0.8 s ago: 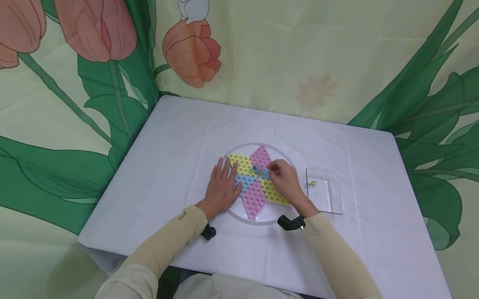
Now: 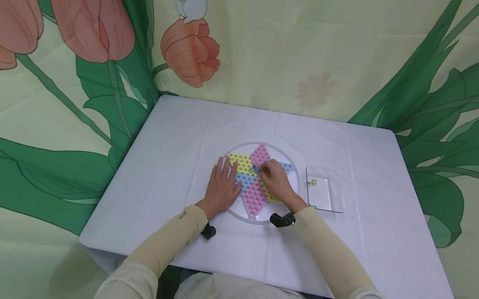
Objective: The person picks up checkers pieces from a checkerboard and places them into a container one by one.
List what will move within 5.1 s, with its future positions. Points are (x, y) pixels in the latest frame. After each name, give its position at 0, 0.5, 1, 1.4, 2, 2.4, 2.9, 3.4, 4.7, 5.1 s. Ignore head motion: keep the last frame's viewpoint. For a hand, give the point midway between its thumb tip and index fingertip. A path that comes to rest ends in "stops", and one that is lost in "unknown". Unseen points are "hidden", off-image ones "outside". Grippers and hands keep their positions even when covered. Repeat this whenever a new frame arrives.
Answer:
green glass marble: (260, 172) (260, 172) (261, 172) (264, 170) (269, 168) (275, 166) (283, 165) (294, 166) (313, 176) (314, 179)
right hand: (263, 173) (262, 173) (264, 172) (266, 171) (272, 169) (278, 167) (287, 167) (298, 167) (319, 176) (320, 180)

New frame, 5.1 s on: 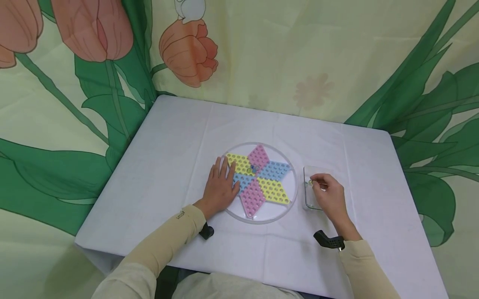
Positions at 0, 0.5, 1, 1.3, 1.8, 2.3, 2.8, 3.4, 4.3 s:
right hand: (317, 180) (315, 183) (314, 187) (311, 189) (310, 189) (311, 178) (301, 170) (289, 168) (271, 166)

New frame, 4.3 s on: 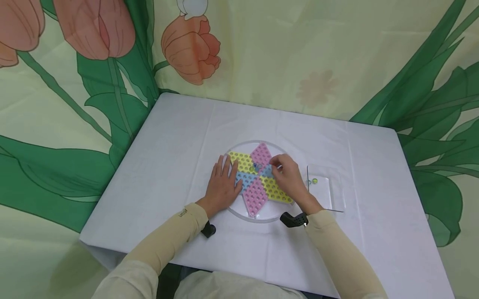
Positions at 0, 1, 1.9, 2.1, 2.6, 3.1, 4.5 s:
blue-green glass marble: (258, 168) (258, 168) (259, 167) (258, 166) (259, 165) (262, 164) (275, 162)
right hand: (274, 165) (265, 164) (262, 164) (262, 164) (262, 164) (264, 163) (278, 163)

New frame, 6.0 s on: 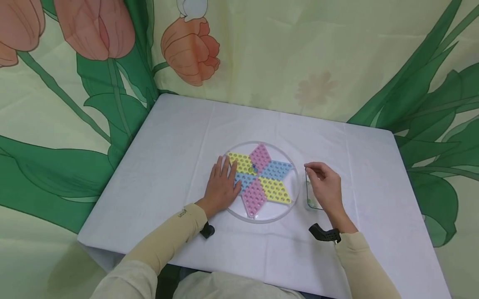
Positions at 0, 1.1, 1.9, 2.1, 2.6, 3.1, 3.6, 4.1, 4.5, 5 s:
blue-green glass marble: (306, 167) (310, 178) (308, 183) (308, 184) hidden hidden hidden hidden hidden hidden
right hand: (310, 167) (314, 178) (312, 185) (312, 186) (311, 187) (311, 187) (317, 180) (308, 170) (298, 167) (287, 165)

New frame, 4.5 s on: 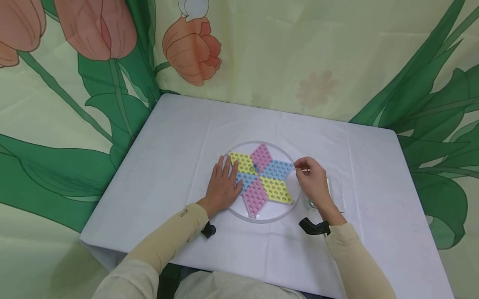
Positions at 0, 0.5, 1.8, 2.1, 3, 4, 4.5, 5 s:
yellow-green glass marble: (252, 170) (252, 170) (252, 170) (252, 170) (255, 168) (258, 168) (261, 166) (266, 163)
right hand: (300, 167) (288, 165) (265, 167) (262, 168) (258, 170) (262, 169) (265, 168) (269, 164)

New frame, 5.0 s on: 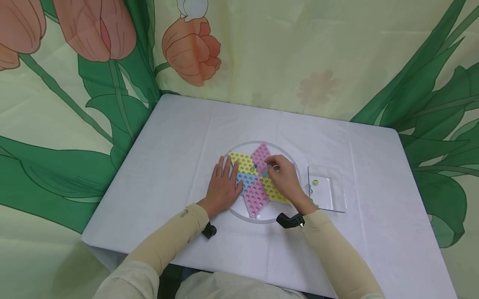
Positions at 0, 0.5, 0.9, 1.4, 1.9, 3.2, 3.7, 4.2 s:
yellow-green glass marble: (266, 163) (272, 162) (278, 162) (289, 162) (296, 164) (319, 172) (318, 173) (316, 177)
right hand: (270, 164) (275, 163) (282, 163) (292, 163) (301, 165) (323, 171) (322, 175) (320, 179)

